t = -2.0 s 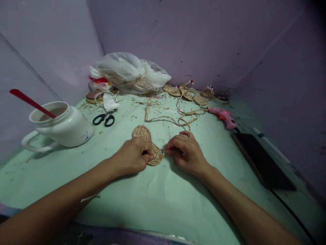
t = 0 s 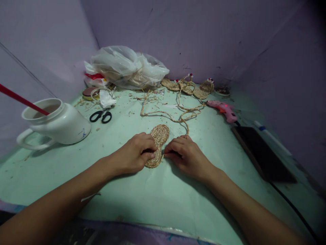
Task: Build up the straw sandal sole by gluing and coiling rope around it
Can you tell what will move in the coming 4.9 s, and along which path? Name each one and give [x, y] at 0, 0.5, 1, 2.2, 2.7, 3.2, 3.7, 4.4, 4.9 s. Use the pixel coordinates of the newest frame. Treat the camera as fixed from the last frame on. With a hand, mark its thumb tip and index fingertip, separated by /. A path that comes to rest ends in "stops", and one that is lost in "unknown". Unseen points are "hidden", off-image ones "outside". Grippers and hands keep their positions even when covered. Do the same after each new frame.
woven straw sandal sole: [158, 145] [158, 145] [159, 147] [158, 146] [156, 148] [153, 149] [150, 149] [146, 150] [155, 147]
left hand: [154, 153]/[157, 156] [154, 154]/[157, 156] [154, 158]/[155, 152] [157, 167]/[154, 158] [154, 165]/[153, 159] [148, 161]/[151, 144] [133, 153]/[137, 150] [127, 145]/[128, 135] [152, 157]/[155, 140]
right hand: [165, 153]/[165, 156] [163, 150]/[165, 153] [161, 156]/[165, 161] [164, 155]/[168, 160] [162, 154]/[156, 134] [158, 157]/[158, 137] [158, 157]/[153, 146] [152, 158]/[148, 158] [168, 158]/[164, 154]

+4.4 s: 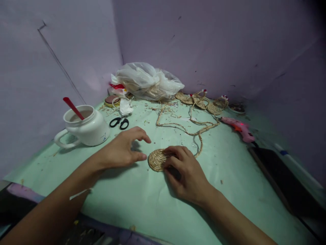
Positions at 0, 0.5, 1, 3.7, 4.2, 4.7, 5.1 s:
woven straw sandal sole: [161, 160] [170, 158] [174, 158] [157, 152] [163, 156] [171, 157] [168, 157]
braided straw rope: [188, 133] [188, 133] [188, 133] [216, 125] [199, 126] [208, 135] [207, 136]
left hand: [145, 153]/[147, 144] [166, 168]/[169, 152] [166, 166]/[170, 155] [149, 156]/[155, 148] [156, 163]/[159, 153] [165, 164]/[167, 151] [165, 167]/[169, 153]
right hand: [167, 170]/[163, 169] [183, 172]/[180, 167] [201, 165]/[191, 157] outside/[256, 20] [188, 156]/[184, 155] [183, 174]/[178, 171] [175, 167]/[170, 164]

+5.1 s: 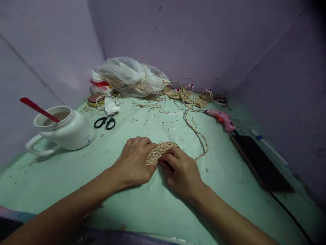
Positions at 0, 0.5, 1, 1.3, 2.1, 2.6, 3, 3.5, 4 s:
woven straw sandal sole: [156, 153] [156, 152] [155, 154] [160, 153] [158, 147] [168, 146] [157, 148] [155, 145] [157, 147]
braided straw rope: [193, 129] [191, 127] [189, 124] [189, 124] [195, 130] [198, 127] [200, 128] [200, 129] [197, 128]
left hand: [154, 163]/[158, 149] [154, 163]/[157, 155] [145, 161]/[146, 141] [154, 165]/[155, 144] [154, 155]/[154, 141] [163, 153]/[154, 133] [164, 154]/[161, 149] [162, 152]/[159, 142] [163, 155]/[160, 145]
right hand: [164, 162]/[159, 160] [164, 162]/[161, 161] [167, 160]/[171, 143] [167, 164]/[169, 140] [172, 161]/[177, 162] [178, 147]/[178, 149] [174, 153]/[170, 151] [169, 167]/[161, 167] [161, 173]/[159, 174]

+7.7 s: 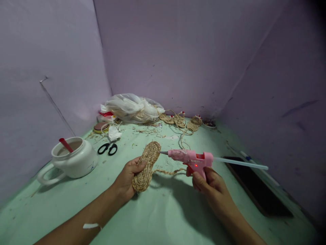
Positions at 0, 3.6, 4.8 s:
woven straw sandal sole: [147, 165] [150, 167] [147, 176]
pink hot glue gun: [194, 160] [186, 173] [207, 139]
left hand: [150, 164]/[151, 160] [152, 166]/[152, 162] [145, 171]/[146, 170]
right hand: [192, 171]/[188, 174] [189, 184]/[196, 192] [201, 142]/[203, 142]

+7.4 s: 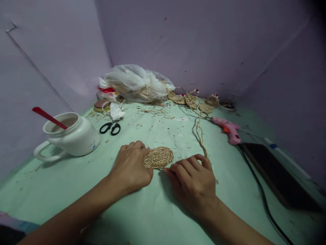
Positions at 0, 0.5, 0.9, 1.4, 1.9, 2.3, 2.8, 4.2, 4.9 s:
braided straw rope: [199, 140] [197, 137] [198, 136] [201, 137] [201, 137] [202, 138] [200, 141] [198, 146] [201, 149]
left hand: [149, 166]/[151, 154] [150, 167]/[151, 159] [149, 167]/[151, 160] [150, 166]/[151, 161] [150, 166]/[151, 162] [149, 167]/[152, 162] [153, 167]/[154, 163] [149, 167]/[150, 167] [150, 166]/[151, 165]
right hand: [170, 167]/[172, 175] [173, 163]/[171, 165] [174, 163]/[174, 165] [177, 161]/[177, 164] [179, 160]/[175, 161] [171, 164]/[168, 162] [160, 170]/[157, 168] [158, 169]/[151, 166] [157, 168]/[152, 162]

